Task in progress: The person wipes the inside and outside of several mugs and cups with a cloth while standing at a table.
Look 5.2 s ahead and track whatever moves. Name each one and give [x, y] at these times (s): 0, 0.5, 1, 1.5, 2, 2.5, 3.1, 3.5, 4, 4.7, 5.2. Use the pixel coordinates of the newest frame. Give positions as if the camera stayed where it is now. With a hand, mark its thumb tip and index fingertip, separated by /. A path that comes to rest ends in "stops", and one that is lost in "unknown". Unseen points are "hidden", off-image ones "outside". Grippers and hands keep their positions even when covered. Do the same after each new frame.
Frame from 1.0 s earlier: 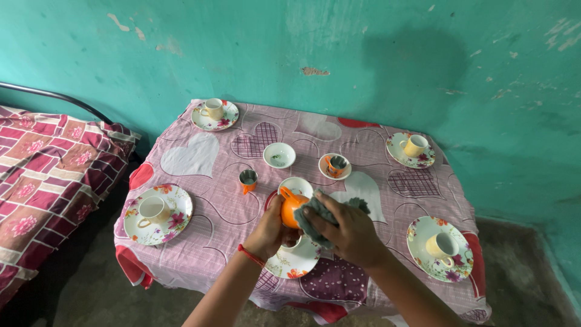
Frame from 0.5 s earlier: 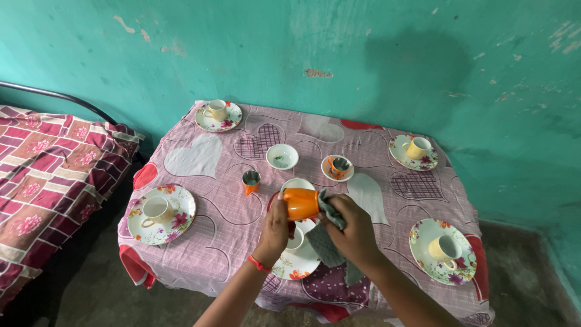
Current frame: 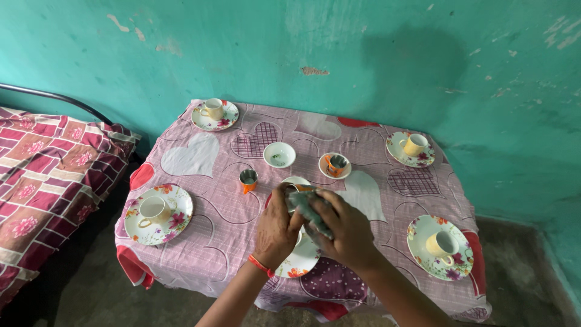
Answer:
orange mug: [301, 194] [303, 201] [306, 213] [315, 220] [308, 203] [326, 201] [309, 210] [307, 207] [302, 210] stops
grey-green cloth: [310, 214] [323, 218] [326, 222] [340, 241] [325, 221] [339, 237] [333, 213] [330, 229] [328, 219] [322, 224] [325, 225]
left hand: [303, 206]/[289, 185] [294, 199]/[287, 189] [295, 200]/[300, 194] [304, 220]/[304, 201] [293, 189]/[301, 191] [330, 217]/[317, 181] [296, 191]/[312, 214] [289, 191]/[301, 201] [287, 192]/[310, 213] stops
right hand: [311, 225]/[315, 197] [312, 216]/[315, 186] [309, 238]/[311, 200] [318, 245]/[315, 204] [313, 217]/[322, 185] [340, 192]/[323, 195] [321, 221]/[327, 196] [316, 219]/[321, 202] [329, 227]/[327, 208] [320, 227]/[314, 195] [316, 223]/[320, 197]

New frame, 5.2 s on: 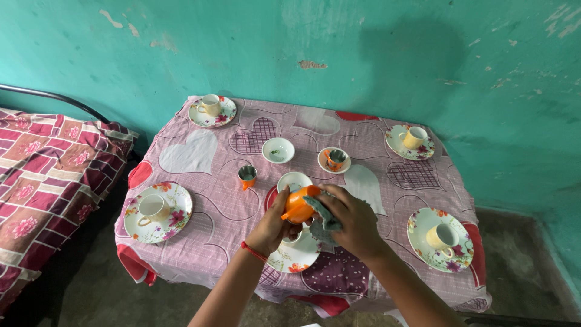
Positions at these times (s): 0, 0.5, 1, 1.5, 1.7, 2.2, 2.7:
orange mug: [300, 204] [297, 205] [311, 200] [322, 201] [307, 197] [312, 205] [314, 202]
grey-green cloth: [323, 221] [316, 217] [331, 227] [332, 239] [324, 214] [327, 227] [327, 231]
left hand: [284, 188]/[307, 207] [280, 189]/[304, 204] [306, 200]/[304, 184] [323, 210]/[307, 183] [291, 182]/[303, 186] [294, 191]/[302, 195] [302, 204]/[303, 186]
right hand: [314, 219]/[318, 193] [301, 216]/[308, 183] [330, 193]/[321, 192] [343, 186]/[321, 191] [317, 209]/[326, 179] [327, 198]/[322, 189] [323, 211]/[328, 185]

